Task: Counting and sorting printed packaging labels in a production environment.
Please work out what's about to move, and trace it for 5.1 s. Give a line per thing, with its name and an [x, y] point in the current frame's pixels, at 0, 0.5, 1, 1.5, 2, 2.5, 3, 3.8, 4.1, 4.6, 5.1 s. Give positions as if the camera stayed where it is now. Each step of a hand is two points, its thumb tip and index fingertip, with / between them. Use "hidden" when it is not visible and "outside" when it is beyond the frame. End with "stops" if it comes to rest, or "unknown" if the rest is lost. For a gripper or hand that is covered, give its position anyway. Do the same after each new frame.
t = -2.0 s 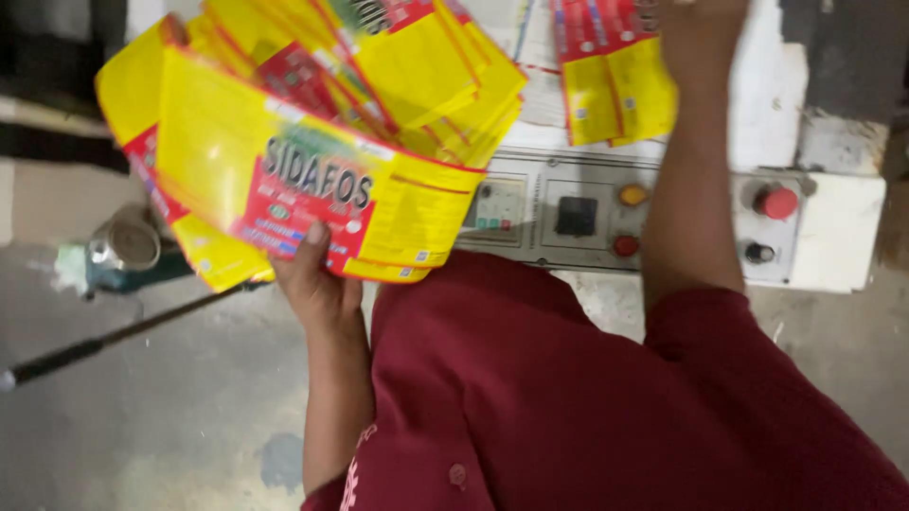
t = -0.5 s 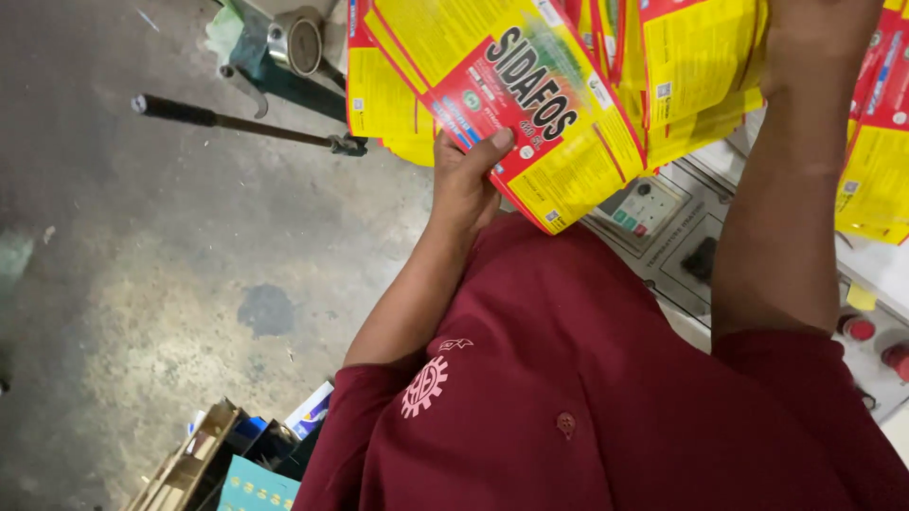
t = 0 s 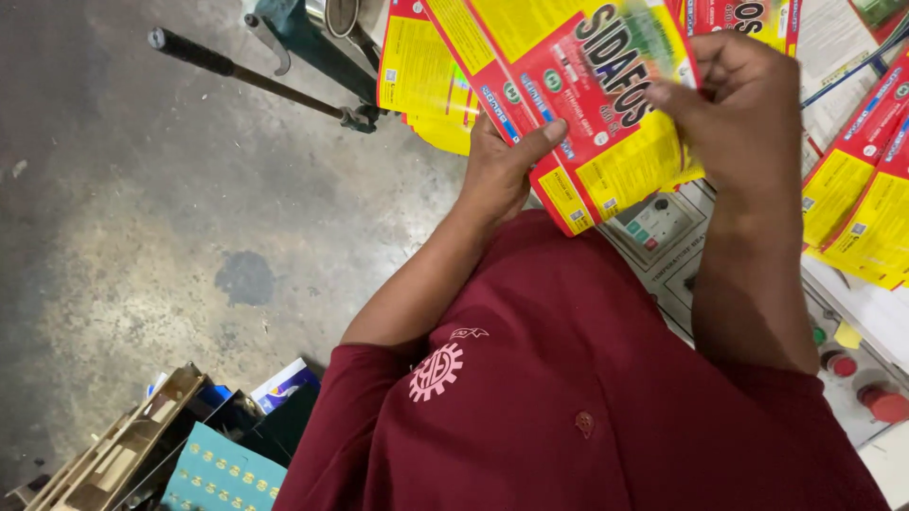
stack of yellow and red SIDAFOS labels: [561, 85] [567, 84] [551, 93] [564, 86] [568, 76] [543, 83] [550, 79] [536, 78] [533, 78] [548, 79] [527, 83]
yellow and red SIDAFOS label: [596, 71] [617, 66] [646, 60] [763, 14] hidden hidden hidden hidden hidden hidden hidden
yellow and red SIDAFOS label: hidden hidden hidden hidden [612, 63] [715, 10] outside hidden hidden hidden hidden
yellow and red SIDAFOS label: hidden hidden hidden hidden hidden hidden [579, 71] outside outside hidden hidden
yellow and red SIDAFOS label: hidden hidden hidden hidden hidden hidden hidden [561, 72] [555, 66] [576, 64] [724, 28]
left hand: [558, 128]/[553, 94] [558, 127]/[551, 90] [558, 127]/[549, 92] [550, 132]/[544, 95] [551, 126]/[539, 89] [543, 126]/[535, 94] [536, 124]/[526, 89] [535, 124]/[522, 87] [530, 114]/[514, 79] stops
right hand: [652, 93]/[665, 63] [699, 67]/[711, 63] [722, 39]/[726, 35] outside [663, 71]/[676, 53] [750, 10]/outside outside outside [677, 42]/[675, 20] [657, 62]/[665, 42] outside

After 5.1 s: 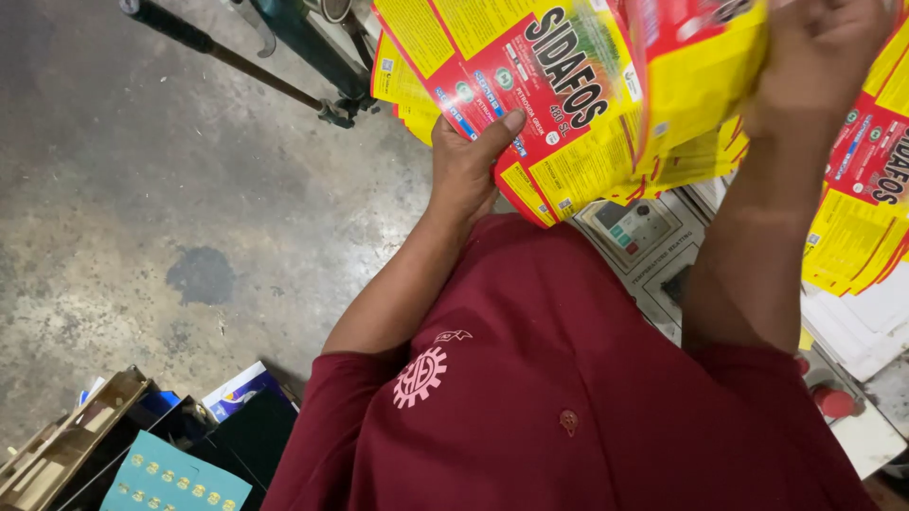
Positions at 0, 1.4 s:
left hand: [517, 116]/[506, 84] [504, 102]/[498, 79]
right hand: outside [596, 93]/[608, 72]

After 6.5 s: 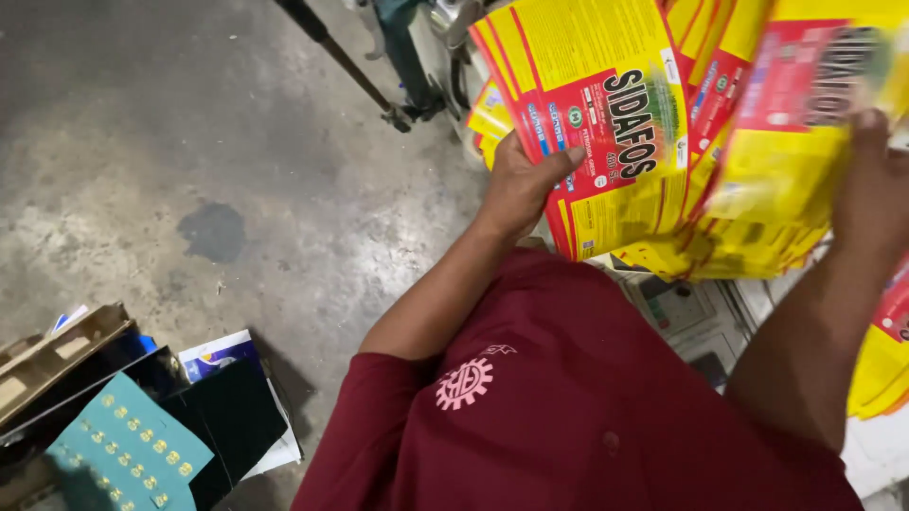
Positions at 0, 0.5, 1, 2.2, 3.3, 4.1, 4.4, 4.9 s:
stack of yellow and red SIDAFOS labels: [596, 128] [680, 135] [635, 134] [668, 138] [659, 138] [606, 123] [619, 123] [478, 183]
small bunch of SIDAFOS labels: hidden [726, 139] [791, 137] [854, 137] [854, 137] hidden hidden hidden
small bunch of SIDAFOS labels: hidden hidden hidden [725, 141] [721, 145] [806, 125] [819, 115] hidden
left hand: [578, 153]/[579, 125] [627, 167]/[627, 131] [623, 160]/[622, 129] [611, 164]/[617, 135] [616, 157]/[619, 136] [586, 131]/[588, 107] [601, 142]/[597, 116] [465, 210]/[453, 187]
right hand: [884, 137]/[899, 123] [727, 174]/[753, 159] [789, 174]/[823, 145] [747, 169]/[769, 149] [739, 181]/[762, 166] [833, 151]/[860, 110] [744, 159]/[759, 137] [548, 202]/[548, 181]

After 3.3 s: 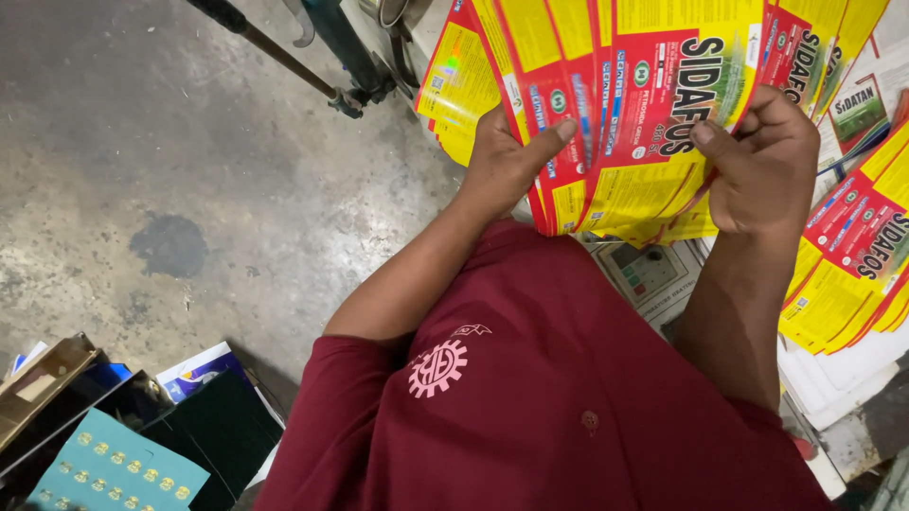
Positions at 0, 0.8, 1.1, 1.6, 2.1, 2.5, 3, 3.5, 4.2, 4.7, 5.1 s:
stack of yellow and red SIDAFOS labels: [611, 99] [553, 93] [566, 91] [441, 176] [571, 93] [615, 75] [604, 79] [600, 81] [549, 88] [568, 87] [572, 77]
small bunch of SIDAFOS labels: [675, 97] [762, 62] [767, 48] hidden hidden hidden hidden hidden hidden hidden hidden
small bunch of SIDAFOS labels: hidden hidden hidden hidden hidden [710, 68] [667, 73] [669, 77] [686, 69] [807, 33] [819, 34]
left hand: [569, 126]/[569, 104] [533, 104]/[532, 79] [551, 113]/[543, 88] [431, 206]/[416, 184] [525, 123]/[516, 92] [552, 113]/[551, 85] [553, 109]/[552, 78] [567, 115]/[564, 85] [554, 111]/[555, 87] [546, 107]/[542, 78] [549, 105]/[544, 76]
right hand: [700, 130]/[720, 111] [795, 84]/[814, 37] [700, 107]/[711, 81] [516, 184]/[513, 163] [648, 133]/[653, 115] [718, 123]/[735, 94] [690, 123]/[715, 91] [680, 126]/[697, 105] [692, 122]/[705, 89] [836, 45]/[862, 15] [672, 106]/[680, 82]

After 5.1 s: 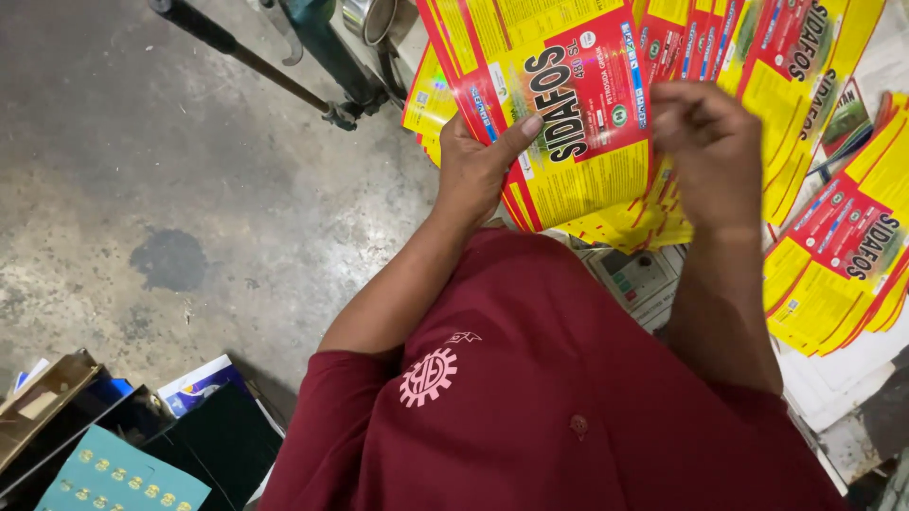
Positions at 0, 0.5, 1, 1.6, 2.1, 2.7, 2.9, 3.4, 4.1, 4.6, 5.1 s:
stack of yellow and red SIDAFOS labels: [557, 97] [573, 96] [529, 99] [536, 99] [561, 98] [552, 99] [557, 96] [564, 98] [539, 103] [547, 98] [565, 101]
small bunch of SIDAFOS labels: hidden [605, 93] [646, 79] [681, 71] [800, 79] [737, 71] [737, 71] [737, 71] [737, 71] hidden hidden
small bunch of SIDAFOS labels: hidden hidden hidden hidden hidden hidden [584, 88] [591, 91] [625, 94] [782, 66] [757, 69]
yellow and red SIDAFOS label: hidden hidden hidden hidden hidden hidden hidden hidden hidden [561, 95] [584, 98]
left hand: [535, 124]/[530, 95] [525, 126]/[527, 102] [529, 133]/[528, 103] [535, 133]/[532, 105] [528, 130]/[523, 101] [516, 120]/[508, 90] [518, 118]/[509, 86] [521, 117]/[512, 92] [538, 132]/[534, 105] [527, 131]/[523, 103] [546, 135]/[538, 102]
right hand: [657, 122]/[664, 99] [645, 124]/[666, 112] [681, 108]/[705, 95] [719, 108]/[738, 93] [824, 101]/[848, 96] [687, 108]/[673, 93] [648, 123]/[646, 113] [654, 120]/[656, 112] [648, 136]/[681, 109] [795, 90]/[830, 62] [663, 142]/[671, 99]

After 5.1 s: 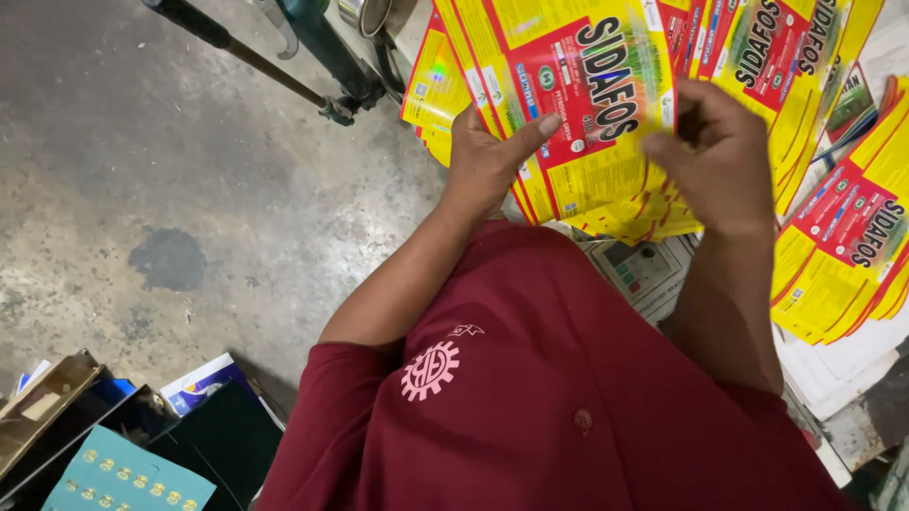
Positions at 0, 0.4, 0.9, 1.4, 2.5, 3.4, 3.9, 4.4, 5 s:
stack of yellow and red SIDAFOS labels: [571, 88] [516, 94] [578, 77] [595, 82] [741, 53] [779, 55] stops
stack of yellow and red SIDAFOS labels: hidden hidden hidden hidden [500, 51] [508, 51] [504, 59] [564, 83] [560, 110]
yellow and red SIDAFOS label: [589, 85] [691, 62] [812, 55] [802, 41] hidden hidden hidden hidden hidden
left hand: [552, 124]/[543, 91] [533, 122]/[532, 90] [532, 122]/[528, 86] [550, 126]/[550, 98] [483, 55]/[433, 5] [495, 67]/[449, 2] [475, 82]/[477, 60] [536, 139]/[546, 88] [560, 144]/[566, 97]
right hand: [672, 128]/[679, 84] [704, 108]/[727, 85] [824, 100]/[873, 71] [673, 125]/[692, 99] [771, 89]/[789, 57] [523, 163]/[532, 115] [561, 138]/[557, 104] [619, 143]/[621, 84] [630, 160]/[623, 99]

